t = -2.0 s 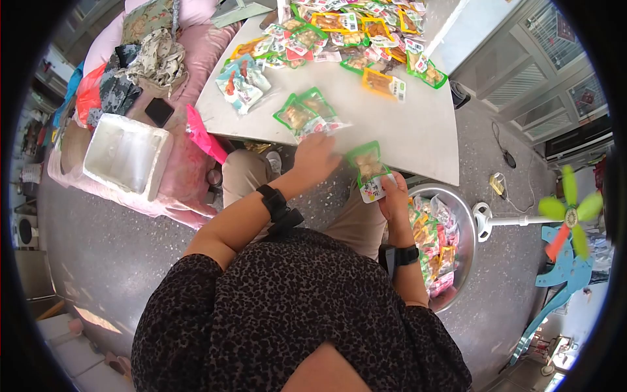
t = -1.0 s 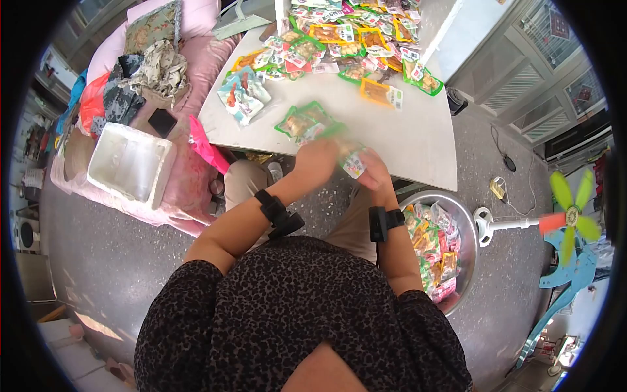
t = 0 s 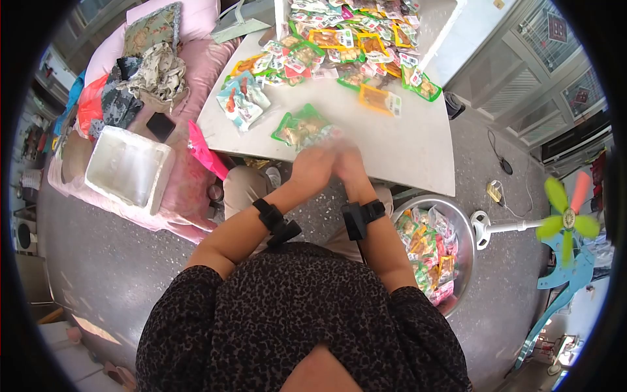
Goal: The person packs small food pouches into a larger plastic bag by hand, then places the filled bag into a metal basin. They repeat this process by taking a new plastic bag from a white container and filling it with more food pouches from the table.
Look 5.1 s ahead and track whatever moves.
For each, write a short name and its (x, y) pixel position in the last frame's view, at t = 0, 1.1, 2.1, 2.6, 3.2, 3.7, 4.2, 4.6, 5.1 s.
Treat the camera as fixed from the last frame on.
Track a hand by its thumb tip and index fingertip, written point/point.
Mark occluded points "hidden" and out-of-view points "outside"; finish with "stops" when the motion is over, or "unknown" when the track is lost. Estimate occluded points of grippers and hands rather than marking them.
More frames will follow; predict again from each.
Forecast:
clear zip bag with green pouches: (306, 130) (309, 128) (311, 173) (313, 197) (335, 222) (429, 253) (435, 272) (425, 266) (425, 266)
green food pouch: (312, 134) (310, 127) (308, 185) (327, 210) (364, 235) (429, 257) (429, 274) hidden hidden
left hand: (329, 164)/(331, 160) (322, 173)/(329, 159) (298, 138)/(302, 140) (321, 184)/(326, 183) (349, 212)/(354, 211) (326, 199)/(327, 200) (305, 204)/(304, 206) stops
right hand: (335, 138)/(331, 134) (364, 156)/(367, 153) (351, 161)/(351, 152) (362, 211)/(363, 205) (387, 236)/(387, 234) (443, 255)/(441, 257) (470, 261)/(467, 264) (449, 217)/(448, 216) (407, 205)/(408, 203)

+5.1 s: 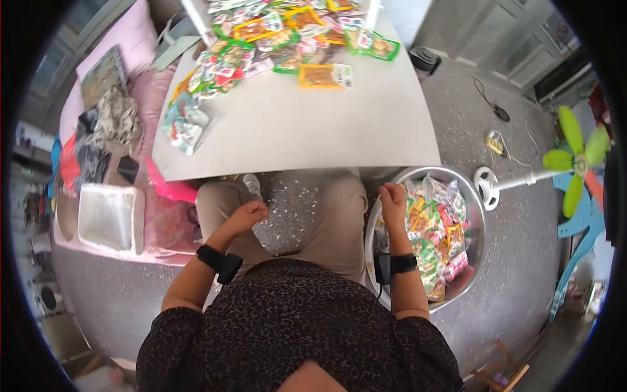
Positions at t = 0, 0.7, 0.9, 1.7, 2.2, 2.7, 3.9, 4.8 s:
clear zip bag for orange pouches: hidden hidden hidden (125, 214) (188, 227) (214, 226) (211, 233) (188, 238)
left hand: (266, 215)/(267, 216) (120, 210)/(117, 206) (113, 225)/(106, 223) (113, 213)/(118, 215) (163, 208)/(182, 195) (172, 205)/(179, 208) (244, 232)/(236, 228) (205, 227)/(207, 228)
right hand: (382, 189)/(383, 186) (324, 193)/(325, 187) (319, 194)/(320, 187) (314, 195)/(313, 187) (226, 232)/(220, 199) (240, 215)/(243, 213) (235, 219)/(233, 217) (209, 217)/(212, 217)

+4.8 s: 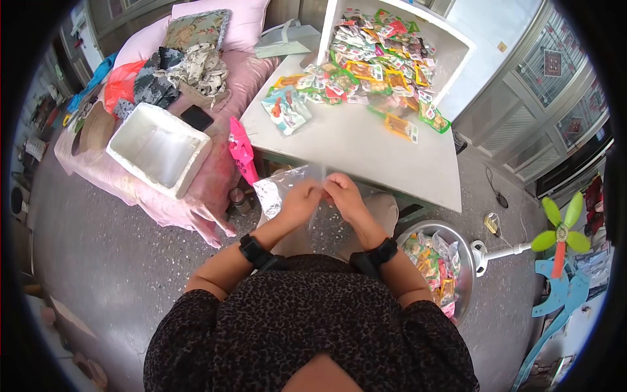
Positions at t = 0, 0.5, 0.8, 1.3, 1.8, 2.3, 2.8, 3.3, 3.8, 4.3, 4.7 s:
clear zip bag for orange pouches: (288, 192) (294, 169) (302, 155) (312, 140) (314, 138) (312, 140) (311, 138) (317, 141) (330, 137) (332, 145) (330, 136)
orange food pouch: (400, 127) (400, 127) (400, 127) (400, 127) (400, 125) (392, 130) (388, 131) (371, 165) (357, 160) (347, 155) (334, 137)
left hand: (316, 187)/(315, 189) (321, 180)/(320, 181) (314, 155)/(313, 152) (338, 149)/(335, 148) (340, 147)/(338, 146) (339, 148)/(337, 148) (339, 146)/(336, 145) (341, 150)/(341, 150) (358, 156)/(360, 153) (357, 157)/(357, 156) (358, 147)/(357, 145)
right hand: (325, 180)/(323, 183) (327, 173)/(322, 177) (343, 158)/(339, 161) (380, 139)/(383, 135) (397, 138)/(405, 130) (390, 141)/(403, 129) (392, 142)/(391, 139) (378, 164)/(368, 164) (364, 156)/(357, 156) (363, 163)/(360, 161) (357, 145)/(354, 143)

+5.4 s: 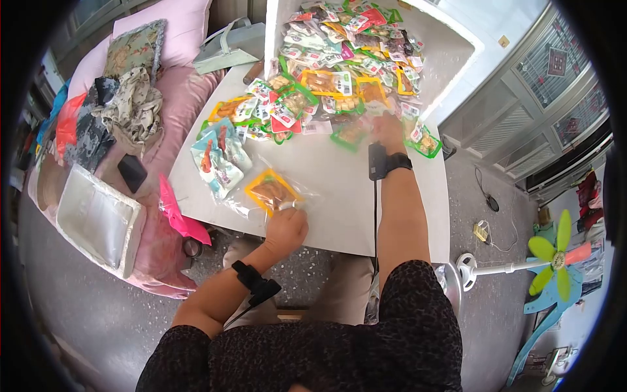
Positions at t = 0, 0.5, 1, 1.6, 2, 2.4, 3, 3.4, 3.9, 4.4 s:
clear zip bag for orange pouches: (270, 194) (270, 196) (268, 210) (276, 221) (273, 222) (271, 218) (269, 206) (272, 200) (275, 198) (270, 205)
orange food pouch: (273, 194) (274, 195) (276, 210) (281, 220) (275, 214) (270, 212) (282, 197) (285, 190) (285, 188) (282, 193)
orange food pouch: (372, 95) (385, 129) (346, 247) (338, 257) (279, 249) (258, 240) (262, 220) (266, 206) (267, 201) (260, 217)
orange food pouch: hidden hidden (391, 124) (391, 124) (391, 124) (391, 124) (391, 124) (391, 118) (382, 121) (379, 192)
left hand: (303, 221)/(302, 220) (302, 220)/(301, 219) (310, 223)/(309, 221) (324, 240)/(320, 237) (323, 246)/(322, 238) (324, 242)/(322, 236) (313, 226)/(311, 225) stops
right hand: (376, 119)/(378, 119) (396, 138)/(397, 129) (372, 238)/(366, 230) (359, 245)/(355, 237) (322, 243)/(324, 244) (311, 235)/(309, 231) (372, 189)/(371, 187) (390, 131)/(393, 129) (381, 121)/(383, 114) (394, 166)/(392, 166)

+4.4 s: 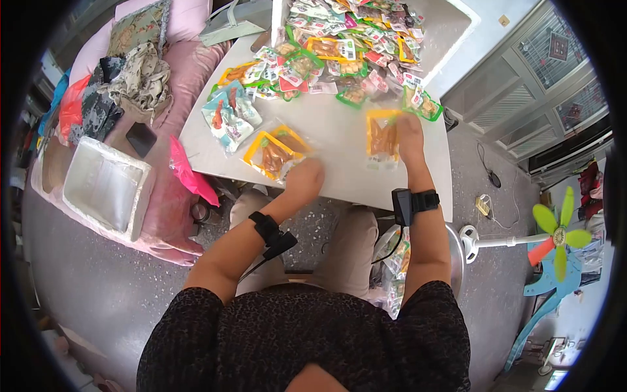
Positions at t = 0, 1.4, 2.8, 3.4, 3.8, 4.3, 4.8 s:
clear zip bag for orange pouches: (280, 154) (283, 159) (283, 159) (313, 182) (309, 271) (327, 280) (409, 275)
orange food pouch: (291, 142) (296, 149) (294, 153) (310, 221) (325, 281) (378, 285) (414, 285)
orange food pouch: (272, 158) (274, 161) (272, 164) (280, 226) (290, 284) (360, 279) (406, 271)
orange food pouch: (383, 138) (338, 197) (287, 167) (303, 234) (319, 296) (379, 292) (418, 287)
left hand: (320, 170)/(319, 168) (324, 181)/(321, 180) (325, 203)/(328, 186) (299, 201)/(303, 195) (302, 255)/(304, 252) (321, 279)/(321, 276) (311, 242)/(314, 242)
right hand: (397, 117)/(395, 118) (346, 206)/(344, 201) (330, 182)/(328, 175) (356, 204)/(370, 184) (347, 255)/(366, 215) (357, 290)/(358, 284) (432, 283)/(431, 279)

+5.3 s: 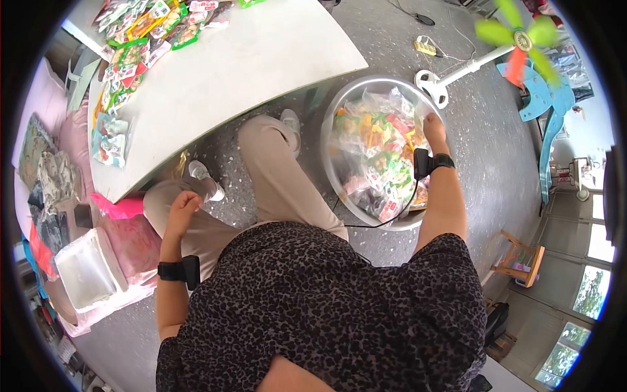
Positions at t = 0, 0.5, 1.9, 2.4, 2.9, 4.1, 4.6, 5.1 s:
empty clear zip bag: hidden hidden (85, 265) (125, 235) (163, 160) (155, 166) (156, 166) (142, 168)
left hand: (197, 198)/(199, 200) (188, 198)/(189, 200) (81, 266)/(85, 260) (106, 226)/(112, 207) (123, 183)/(134, 175) (191, 154)/(185, 149) (182, 154)/(182, 152) (175, 153)/(166, 152)
right hand: (425, 117)/(427, 118) (308, 117)/(309, 115) (242, 144)/(237, 138) (157, 178)/(150, 179) (196, 130)/(196, 126) (187, 140)/(184, 144) (185, 141)/(183, 145) (172, 140)/(173, 145)

